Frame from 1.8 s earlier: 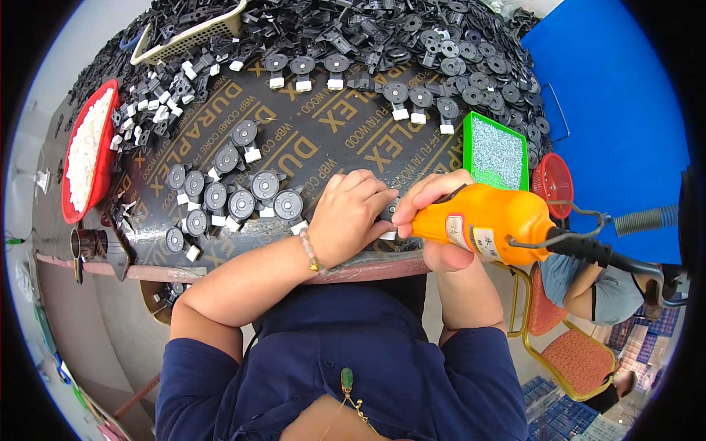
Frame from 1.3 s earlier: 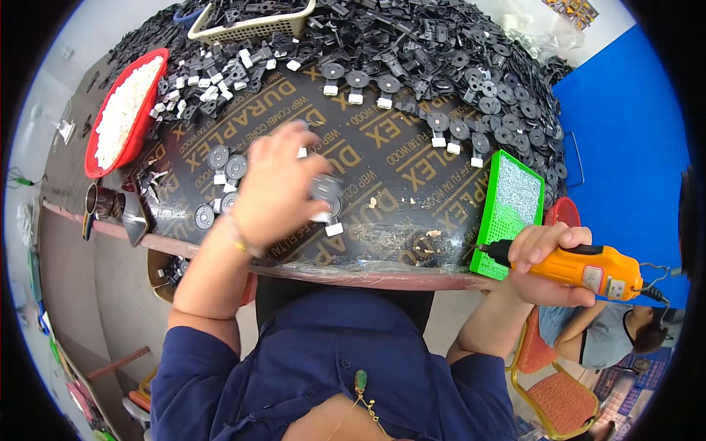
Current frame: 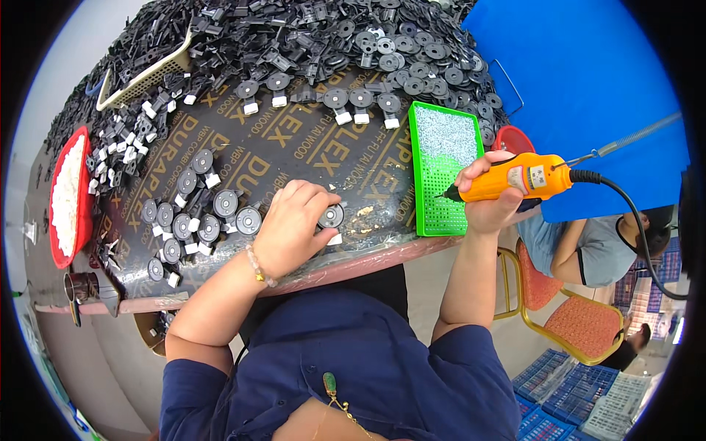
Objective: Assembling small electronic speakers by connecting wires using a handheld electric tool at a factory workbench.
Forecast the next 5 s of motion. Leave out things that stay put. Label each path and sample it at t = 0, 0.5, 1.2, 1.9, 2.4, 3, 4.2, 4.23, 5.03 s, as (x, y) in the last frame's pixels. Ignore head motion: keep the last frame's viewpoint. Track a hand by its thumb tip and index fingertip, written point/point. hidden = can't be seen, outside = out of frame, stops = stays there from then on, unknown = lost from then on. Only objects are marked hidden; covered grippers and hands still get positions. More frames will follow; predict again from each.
orange electric screwdriver: (513, 180) (511, 180) (445, 182) (447, 180) (509, 170) (520, 178) (462, 172) (480, 172) (518, 176)
black round part with white connector: (330, 216) (332, 215) (340, 216) (341, 219) (343, 214) stops
left hand: (330, 232)/(335, 201) (335, 235)/(334, 199) (343, 233)/(339, 201) (345, 235)/(341, 205) stops
right hand: (525, 201)/(492, 153) (522, 202)/(492, 154) (457, 226)/(393, 156) (456, 219)/(388, 159) (519, 187)/(489, 145) (535, 200)/(502, 149) (471, 218)/(397, 150) (491, 215)/(423, 145) (535, 206)/(494, 137)

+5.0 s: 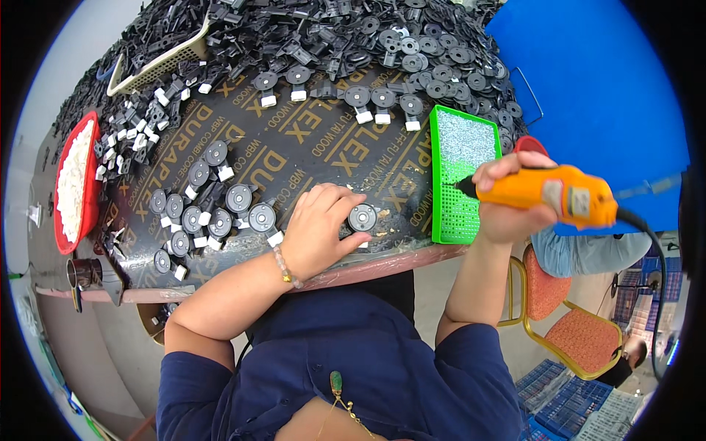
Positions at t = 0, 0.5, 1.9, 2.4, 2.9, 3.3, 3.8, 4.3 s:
orange electric screwdriver: (541, 193) (467, 215) (544, 192) (525, 183) (546, 207) (479, 197) (459, 197) (537, 176)
black round part with white connector: (362, 217) (363, 219) (270, 191) stops
black round part with white connector: (265, 80) (265, 80) (264, 110) (354, 223) (354, 218) (359, 219) (360, 218) (364, 214)
left hand: (364, 237)/(361, 199) (363, 237)/(363, 202) (267, 121)/(264, 91) (346, 233)/(362, 202) (355, 234)/(357, 202) (361, 234)/(363, 202) (362, 235)/(363, 202) (364, 232)/(365, 197)
right hand: (555, 225)/(519, 151) (474, 272)/(414, 191) (565, 220)/(531, 159) (535, 208)/(504, 155) (557, 240)/(524, 166) (499, 248)/(439, 164) (453, 240)/(402, 174) (548, 211)/(512, 145)

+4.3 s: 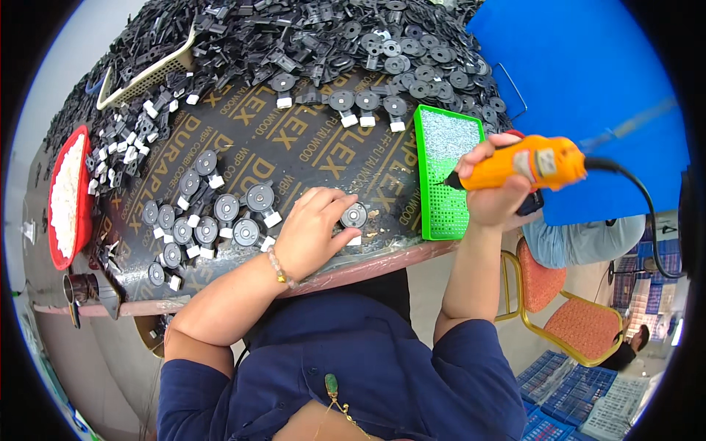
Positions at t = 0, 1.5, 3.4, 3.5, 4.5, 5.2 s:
orange electric screwdriver: (521, 165) (444, 185) (449, 204) (448, 205) (534, 200) (510, 180)
black round part with white connector: (353, 215) (351, 216) (354, 213) (354, 213) (287, 198) (287, 198)
black round part with white connector: (282, 82) (282, 82) (282, 82) (282, 82) (282, 94) (343, 206)
left hand: (354, 233)/(354, 199) (357, 234)/(354, 202) (357, 231)/(354, 201) (357, 231)/(354, 201) (293, 120)/(286, 88) (347, 230)/(343, 188)
right hand: (533, 198)/(494, 138) (453, 227)/(393, 164) (452, 248)/(393, 182) (448, 248)/(391, 183) (557, 234)/(518, 166) (518, 202)/(483, 154)

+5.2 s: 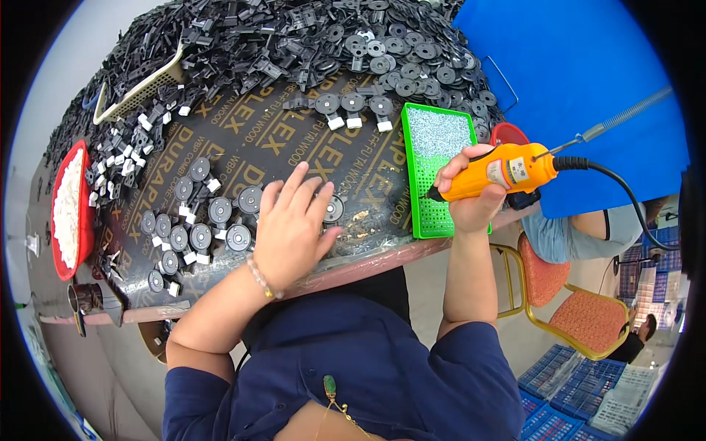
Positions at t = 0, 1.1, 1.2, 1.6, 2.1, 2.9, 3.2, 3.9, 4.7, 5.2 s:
orange electric screwdriver: (496, 173) (424, 181) (422, 181) (415, 183) (494, 142) (508, 154) (450, 190) (407, 169) (499, 183) (500, 183)
black round part with white connector: (329, 208) (332, 218) (333, 218) (336, 218) (341, 217) stops
left hand: (336, 232)/(330, 191) (341, 235)/(337, 205) unknown
right hand: (505, 195)/(468, 148) (437, 224)/(376, 162) (434, 226)/(373, 164) (413, 227)/(363, 170) (504, 162)/(470, 121) (518, 167)/(481, 123) (458, 246)/(399, 160) (398, 210)/(351, 162) (503, 203)/(475, 156) (508, 205)/(477, 157)

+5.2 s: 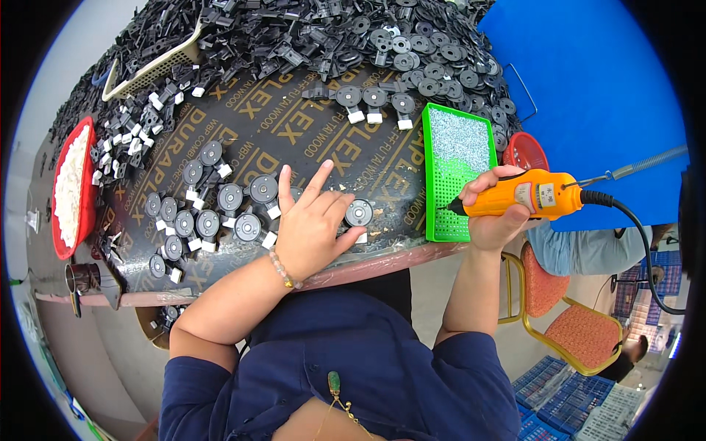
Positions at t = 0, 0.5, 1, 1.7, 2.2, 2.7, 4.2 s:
orange electric screwdriver: (521, 195) (544, 228) (463, 208) (529, 235) (547, 214) (531, 199) (494, 213)
black round part with white connector: (357, 213) (361, 213) (360, 213) (315, 201) (289, 175) stops
black round part with white connector: (349, 96) (349, 96) (349, 96) (349, 96) (349, 98) (356, 238) (356, 218)
left hand: (357, 229)/(351, 200) (361, 229)/(354, 199) (359, 230)/(352, 200) (318, 217)/(301, 187) (351, 110)/(347, 96) (352, 254)/(363, 231) (357, 236)/(356, 202)
right hand: (528, 219)/(499, 167) (563, 268)/(529, 181) (472, 258)/(413, 179) (551, 282)/(508, 197) (563, 248)/(536, 179) (542, 223)/(513, 169) (507, 276)/(455, 175)

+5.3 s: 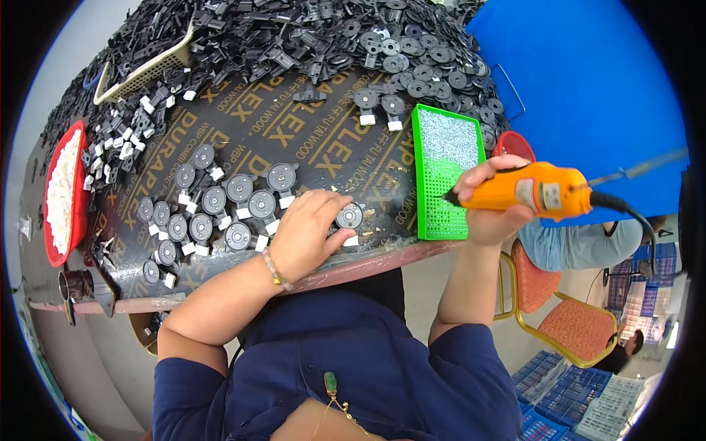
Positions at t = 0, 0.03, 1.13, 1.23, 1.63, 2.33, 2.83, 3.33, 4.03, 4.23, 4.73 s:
orange electric screwdriver: (523, 191) (522, 188) (479, 209) (478, 204) (446, 191) (526, 182) (523, 187) (516, 234) (444, 223) (464, 221) (545, 228)
left hand: (350, 234)/(349, 200) (350, 234)/(350, 200) (351, 231)/(347, 223) (352, 235)/(349, 219) (354, 235)/(350, 202) (353, 234)/(350, 202) (354, 234)/(350, 202) (353, 235)/(357, 200) (354, 235)/(357, 202) (348, 233)/(349, 201) (366, 123)/(359, 101)
right hand: (537, 226)/(494, 159) (535, 220)/(497, 158) (514, 267)/(442, 179) (515, 257)/(446, 178) (456, 236)/(396, 168) (536, 206)/(506, 154) (531, 205)/(507, 160) (535, 285)/(499, 191) (441, 266)/(388, 198) (486, 265)/(418, 196) (566, 265)/(534, 192)

